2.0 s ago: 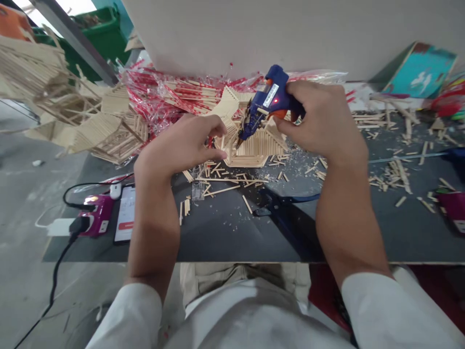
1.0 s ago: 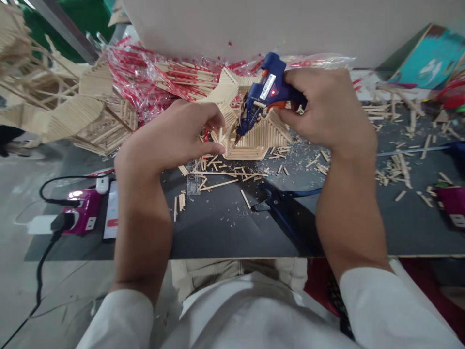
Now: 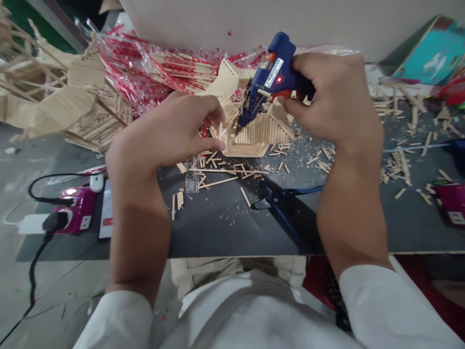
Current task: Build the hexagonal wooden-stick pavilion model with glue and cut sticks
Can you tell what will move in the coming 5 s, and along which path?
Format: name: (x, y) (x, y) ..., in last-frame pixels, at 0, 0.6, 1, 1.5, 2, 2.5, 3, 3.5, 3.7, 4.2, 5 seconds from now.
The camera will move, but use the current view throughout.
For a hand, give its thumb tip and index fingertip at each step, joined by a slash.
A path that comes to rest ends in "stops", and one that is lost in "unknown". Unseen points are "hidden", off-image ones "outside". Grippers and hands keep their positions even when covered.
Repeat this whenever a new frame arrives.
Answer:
blue hot glue gun with orange trigger: (272, 77) (275, 71) (278, 67) (280, 64) (284, 59) (321, 39) (328, 39) (332, 40) (375, 42) (349, 144) (349, 144)
left hand: (226, 146)/(221, 130) (228, 145)/(220, 129) (225, 146)/(220, 130) (226, 146)/(221, 129) (228, 143)/(222, 127) (219, 111)/(223, 105) (228, 139)/(233, 129) (228, 124)/(221, 127) (210, 114)/(214, 112) (231, 126)/(228, 124) (241, 125)/(235, 113)
right hand: (284, 105)/(297, 92) (287, 101)/(296, 87) (289, 99)/(295, 84) (289, 98)/(290, 80) (289, 92)/(288, 68) (305, 85)/(318, 48) (309, 85)/(324, 48) (312, 87)/(330, 49) (339, 91)/(365, 66) (355, 122)/(371, 113) (232, 141)/(233, 120)

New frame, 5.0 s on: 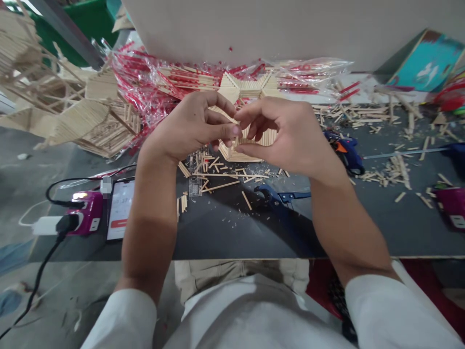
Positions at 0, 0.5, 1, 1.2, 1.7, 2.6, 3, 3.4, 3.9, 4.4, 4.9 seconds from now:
left hand: (241, 133)/(236, 122) (230, 124)/(225, 125) (231, 135)/(226, 128) (232, 148)/(229, 131) (234, 144)/(228, 145) (233, 153)/(233, 149) (232, 154)/(234, 149) (233, 155)/(236, 147) (234, 155)/(235, 149) (234, 153)/(234, 149) (232, 150)/(233, 149)
right hand: (233, 148)/(234, 129) (237, 150)/(233, 130) (237, 151)/(234, 130) (242, 137)/(238, 131) (244, 136)/(236, 133) (244, 132)/(236, 133) (247, 135)/(235, 136) (243, 137)/(236, 137) (239, 136)/(237, 137) (238, 137)/(237, 137) (243, 137)/(238, 134)

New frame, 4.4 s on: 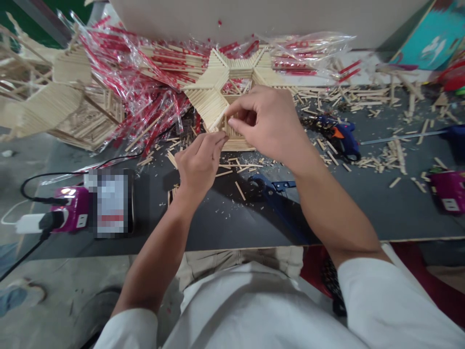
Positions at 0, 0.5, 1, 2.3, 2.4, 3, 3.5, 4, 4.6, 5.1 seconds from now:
left hand: (224, 141)/(224, 137) (222, 137)/(224, 136) (223, 138)/(222, 134) (218, 140)/(216, 139) (212, 138)/(208, 140) (229, 162)/(223, 162) (219, 157)/(219, 158) (219, 174)/(214, 174) (223, 163)/(223, 165) (231, 155)/(228, 159)
right hand: (227, 122)/(226, 123) (233, 123)/(227, 119) (232, 122)/(227, 119) (239, 108)/(240, 114) (250, 74)/(271, 100) (319, 66)/(339, 46) unknown

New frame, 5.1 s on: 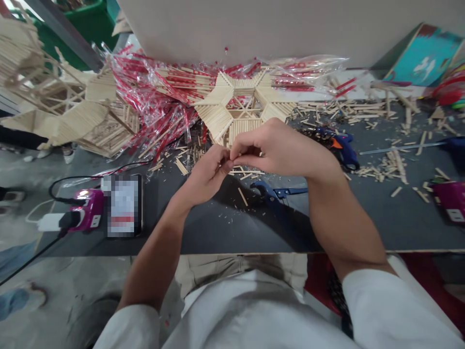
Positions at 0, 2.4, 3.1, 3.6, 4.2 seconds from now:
hexagonal wooden-stick pavilion model: (243, 113) (243, 116) (269, 115) stops
left hand: (234, 162)/(232, 166) (223, 149)/(225, 150) (249, 154)/(247, 160) (257, 138)/(255, 153) (258, 140)/(262, 154)
right hand: (237, 161)/(234, 165) (268, 108)/(276, 98) (306, 120)/(313, 104) (271, 115)/(270, 114) (259, 125)/(261, 123)

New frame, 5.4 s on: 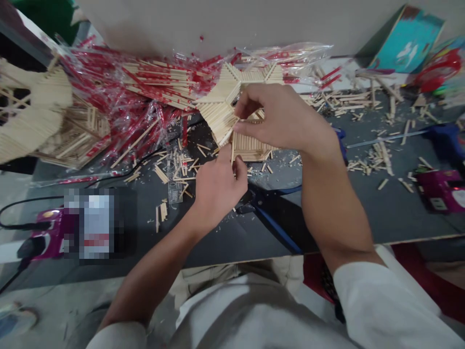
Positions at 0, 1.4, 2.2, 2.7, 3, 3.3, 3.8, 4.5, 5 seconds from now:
left hand: (236, 159)/(236, 155) (237, 154)/(232, 161) (227, 179)/(225, 179) (233, 179)/(230, 180) stops
right hand: (233, 130)/(237, 123) (235, 129)/(240, 122) (247, 185)/(251, 183) (243, 172)/(249, 183) (241, 171)/(246, 181) stops

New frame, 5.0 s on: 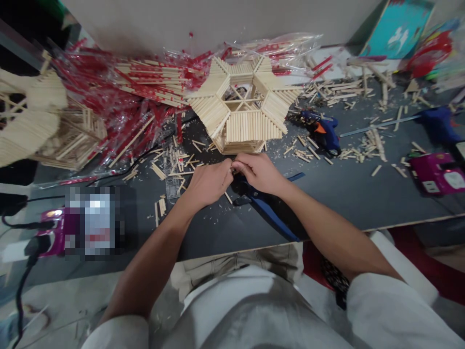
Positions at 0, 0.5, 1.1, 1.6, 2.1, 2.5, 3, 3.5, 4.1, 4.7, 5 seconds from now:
blue-handled cutter: (262, 203) (262, 203) (262, 203) (262, 203) (262, 203) (260, 196) (262, 193) (263, 185) (262, 167) (255, 170) (253, 171)
thin wooden stick: hidden hidden hidden (234, 164) (237, 158) (232, 153) (223, 149) (218, 148) (222, 149) (234, 158) (235, 158)
left hand: (228, 170)/(225, 173) (227, 171)/(226, 173) (228, 171)/(226, 172) (230, 167)/(228, 166) (224, 166)/(224, 164) (220, 162)/(220, 161) (224, 162)/(223, 166) (220, 159)/(220, 165) (222, 162)/(221, 167) (230, 168)/(230, 172) (229, 168)/(231, 171)
right hand: (233, 163)/(240, 174) (233, 164)/(239, 174) (233, 164)/(239, 173) (237, 158)/(245, 172) (245, 159)/(251, 175) (262, 215)/(263, 180) (277, 211)/(262, 185) (274, 195)/(267, 182) (262, 177)/(264, 176) (252, 179)/(256, 179) (251, 180)/(253, 177)

